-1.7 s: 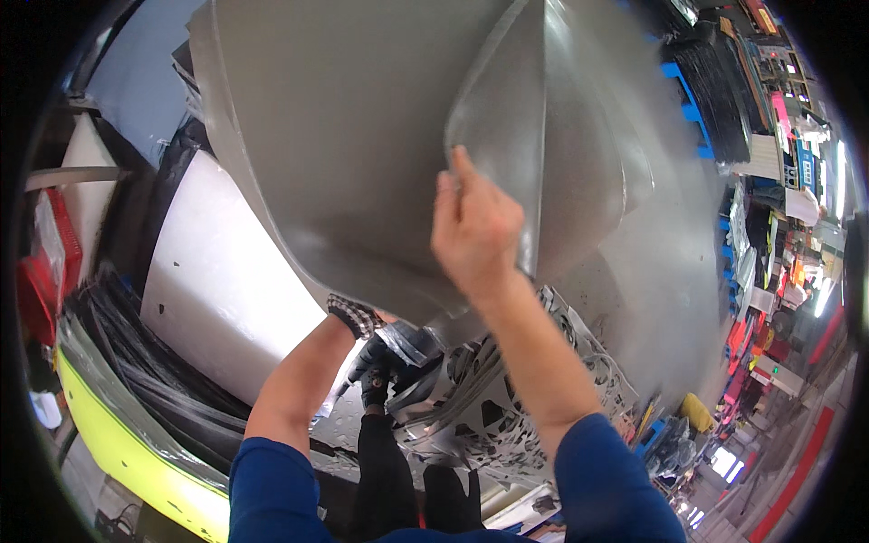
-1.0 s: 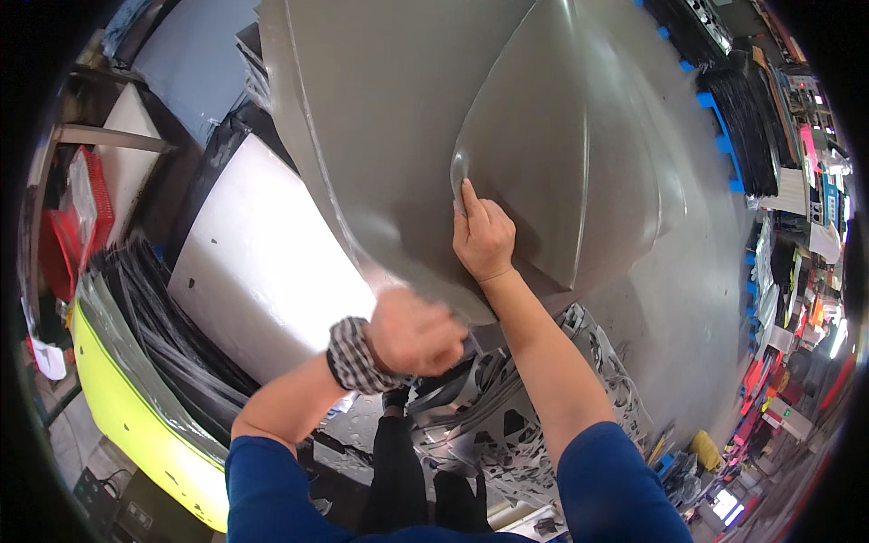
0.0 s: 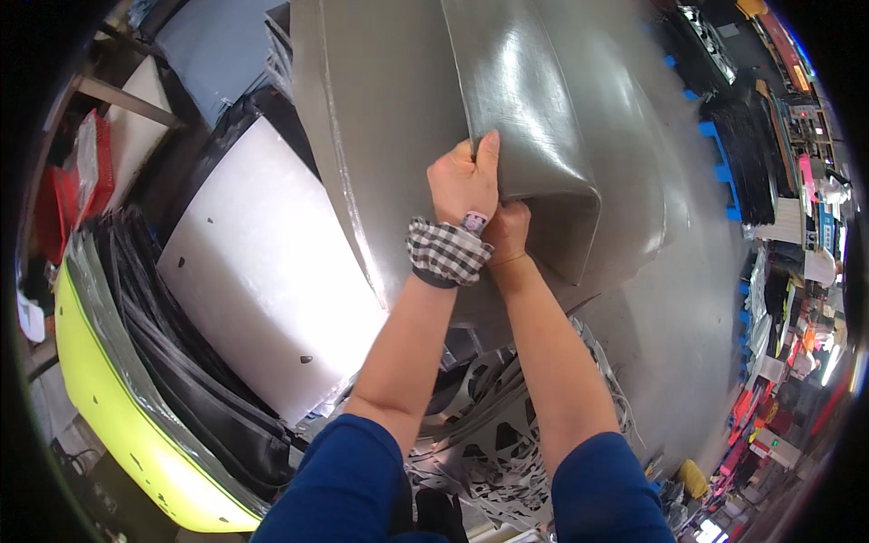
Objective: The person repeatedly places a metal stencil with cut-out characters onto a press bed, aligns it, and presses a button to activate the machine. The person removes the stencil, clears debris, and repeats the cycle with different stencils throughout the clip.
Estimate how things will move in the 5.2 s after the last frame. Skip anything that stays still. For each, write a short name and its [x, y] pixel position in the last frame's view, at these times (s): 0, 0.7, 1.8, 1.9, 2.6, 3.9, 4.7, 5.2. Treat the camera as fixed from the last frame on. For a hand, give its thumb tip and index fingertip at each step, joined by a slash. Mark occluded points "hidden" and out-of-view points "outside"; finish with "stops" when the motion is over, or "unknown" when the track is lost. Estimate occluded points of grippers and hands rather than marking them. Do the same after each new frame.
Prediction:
large glossy gray sheet: [550, 143] [560, 131] [450, 230] [457, 231] outside hidden hidden outside
left hand: [494, 130]/[477, 170] [531, 138]/[493, 161] [383, 379]/[394, 376] [370, 399]/[381, 395] outside unknown
right hand: [457, 218]/[476, 200] [460, 235]/[472, 213] [448, 361]/[449, 341] [444, 394]/[444, 374] [574, 537]/[577, 531] unknown

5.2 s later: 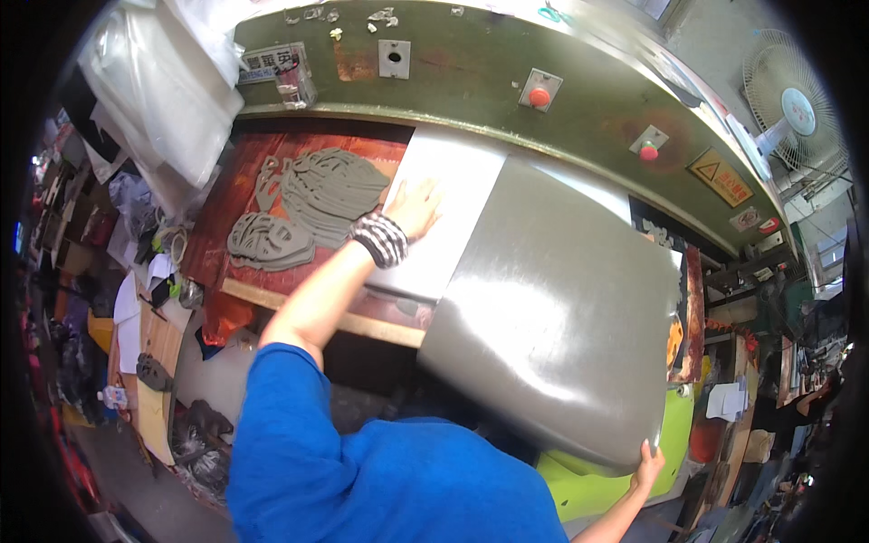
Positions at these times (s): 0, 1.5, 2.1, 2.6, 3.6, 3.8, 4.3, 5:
large glossy gray sheet: [550, 310] [514, 241] [509, 239] [504, 234] [512, 207] stops
orange-backed metal cutting die: [673, 339] [658, 343] [649, 346] [583, 268] [449, 179] stops
red sliding press tray with wooden edge: [428, 278] [428, 278] [428, 278] [428, 278] [458, 231] [467, 210] [475, 206] [470, 232]
left hand: [438, 210]/[441, 185] [441, 225]/[453, 201] [436, 221]/[442, 199] [403, 239]/[388, 212] [409, 188]/[406, 169] [415, 177]/[415, 171] [431, 190]/[428, 192] [420, 218]/[419, 217]
right hand: [643, 442]/[647, 436] [629, 368]/[661, 358] [654, 364]/[646, 341] [567, 320]/[588, 293] [528, 233]/[548, 214] [648, 188]/[669, 197] [633, 175]/[669, 189] [507, 210]/[520, 192]

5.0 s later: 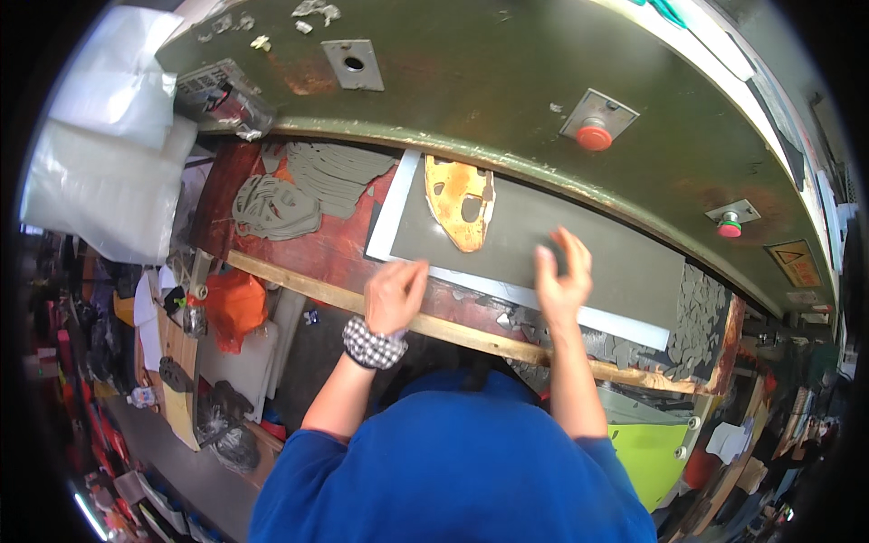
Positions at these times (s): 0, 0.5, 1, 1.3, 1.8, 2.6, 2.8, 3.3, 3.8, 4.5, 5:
orange-backed metal cutting die: [459, 202] [469, 250] [542, 303] [529, 276] [552, 188] [552, 188] [552, 188] [532, 258] [563, 297] [662, 399] [568, 274]
red sliding press tray with wooden edge: [482, 282] [459, 316] [459, 316] [459, 316] [491, 280] [491, 248] [494, 269] [475, 314] stops
left hand: [420, 266]/[420, 262] [412, 274]/[409, 265] [416, 263]/[406, 266] [418, 258]/[405, 247] [421, 258]/[421, 244] [454, 253]/[451, 248] [451, 282]/[448, 278] [453, 295]/[448, 284] [483, 271]/[472, 274] [596, 373]/[610, 354] [464, 331]/[471, 325]
right hand: [532, 258]/[553, 234] [459, 311]/[501, 254] [541, 351]/[585, 313] [517, 331]/[564, 295] [692, 245]/[720, 251] [572, 299]/[577, 286] [575, 301]/[581, 291] [512, 322]/[562, 279] [574, 341]/[594, 301] [655, 435]/[656, 402] [533, 327]/[578, 291]

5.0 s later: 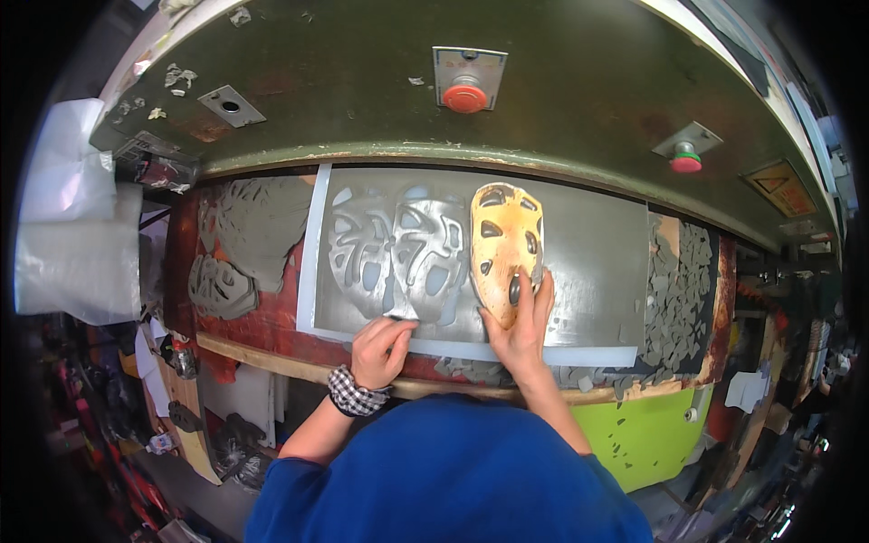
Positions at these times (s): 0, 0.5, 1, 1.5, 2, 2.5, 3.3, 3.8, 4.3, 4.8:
large glossy gray sheet: [468, 255] [468, 255] [468, 255] [468, 255] [468, 255] [468, 255] [468, 255] [468, 255] [468, 255] [467, 275]
orange-backed metal cutting die: [506, 251] [517, 199] [512, 209] [507, 219] [534, 271] [662, 348] [568, 209] [568, 209] [568, 209] [574, 302]
red sliding press tray with wooden edge: [448, 299] [457, 269] [465, 240] [457, 292] [465, 321] [465, 321] [464, 281] [476, 250] [475, 274] [484, 320]
left hand: [407, 330]/[412, 323] [415, 273]/[417, 265] [424, 248]/[423, 235] [441, 287]/[439, 273] [513, 272]/[506, 278] [456, 284]/[445, 276] [418, 309]/[425, 298] [429, 258]/[432, 249] [440, 324]/[438, 309] [481, 356]/[497, 332]
right hand: [483, 313]/[520, 267] [692, 156]/[732, 174] [533, 256]/[547, 236] [501, 267]/[535, 223] [531, 333]/[572, 284] [648, 390]/[661, 355] [676, 193]/[718, 196] [610, 224]/[659, 218] [570, 288]/[592, 268] [555, 359]/[596, 318]

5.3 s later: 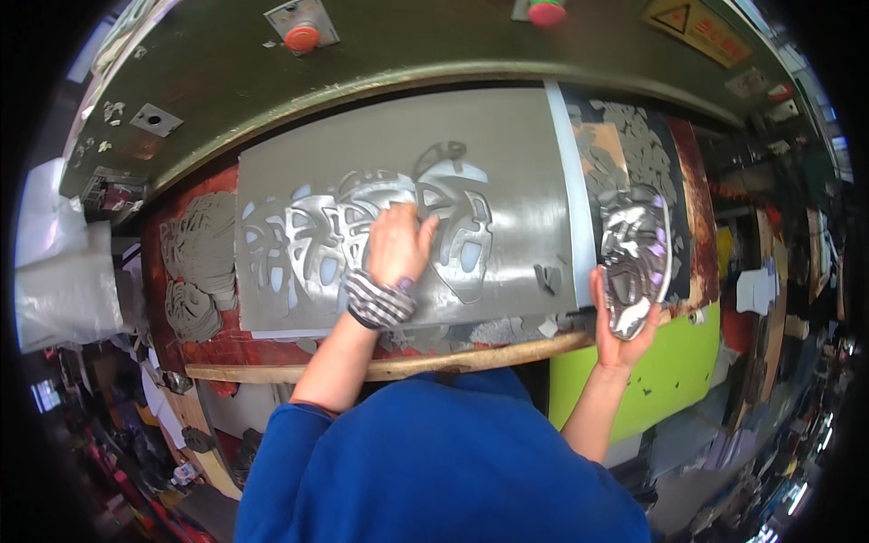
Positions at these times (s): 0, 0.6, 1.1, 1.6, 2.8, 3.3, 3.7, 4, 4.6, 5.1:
large glossy gray sheet: [405, 210] [405, 210] [405, 210] hidden [399, 190] [412, 229] [412, 229] [403, 240] [416, 228] [394, 248]
orange-backed metal cutting die: [634, 261] [567, 218] [514, 140] hidden [595, 184] [673, 277] [646, 273] [641, 286] stops
red sliding press tray with wooden edge: [428, 265] [428, 265] [420, 244] [416, 201] [418, 258] stops
bunch of gray cut-out pieces: hidden hidden hidden hidden hidden [546, 239] [529, 228] [366, 69] [449, 276] [369, 84]
left hand: [428, 221]/[414, 214] [516, 340]/[527, 332] [366, 294]/[369, 283] [350, 176]/[352, 167] [458, 291]/[477, 257] [510, 312]/[530, 292] [515, 168]/[521, 163] outside [448, 343]/[474, 316] [329, 62]/[344, 57]
right hand: [654, 301]/[631, 265] [549, 283]/[584, 248] [548, 166]/[582, 143] [530, 25]/[611, 26] [598, 207]/[602, 187] [660, 304]/[694, 279] [632, 291]/[660, 280] [546, 353]/[547, 352] [499, 334]/[485, 310] [493, 330]/[479, 313]

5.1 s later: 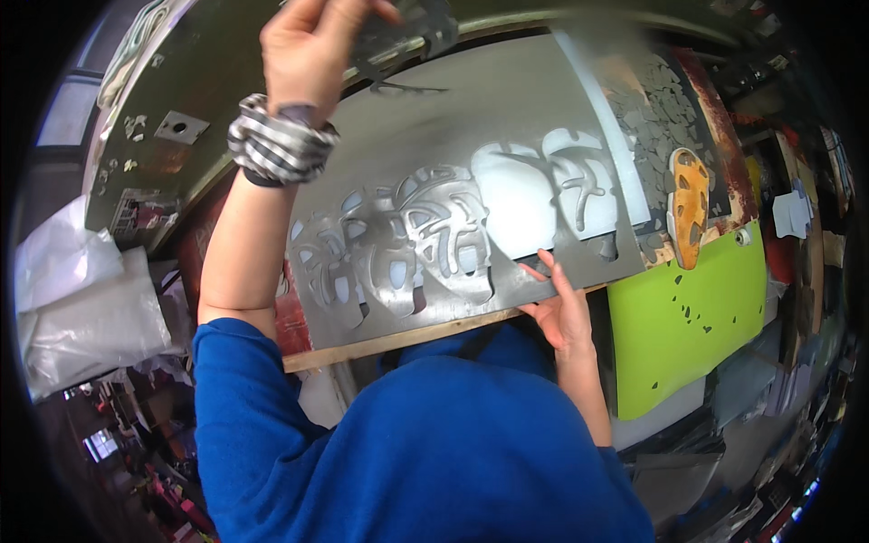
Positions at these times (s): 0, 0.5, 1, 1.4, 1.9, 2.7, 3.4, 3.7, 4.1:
large glossy gray sheet: [448, 197] [442, 197] [428, 202] [422, 204] [398, 210] [356, 208] [446, 177] [457, 182] [422, 185]
bunch of gray cut-out pieces: [401, 38] [287, 78] [384, 244] [260, 141] [329, 254] [148, 226] [246, 298] stops
left hand: [361, 22]/[372, 19] [224, 68]/[258, 70] [400, 321]/[412, 295] [163, 152]/[191, 141] [362, 326]/[370, 298] [100, 260]/[108, 235] [249, 290]/[232, 272] [289, 290]/[264, 273] [331, 246]/[307, 222]
right hand: [558, 267]/[540, 255] [520, 280]/[498, 272] [443, 307]/[431, 287] [463, 297]/[446, 288] [403, 325]/[391, 304] [447, 323]/[450, 318] [629, 244]/[617, 247] [646, 246]/[629, 260] [651, 299]/[643, 330]

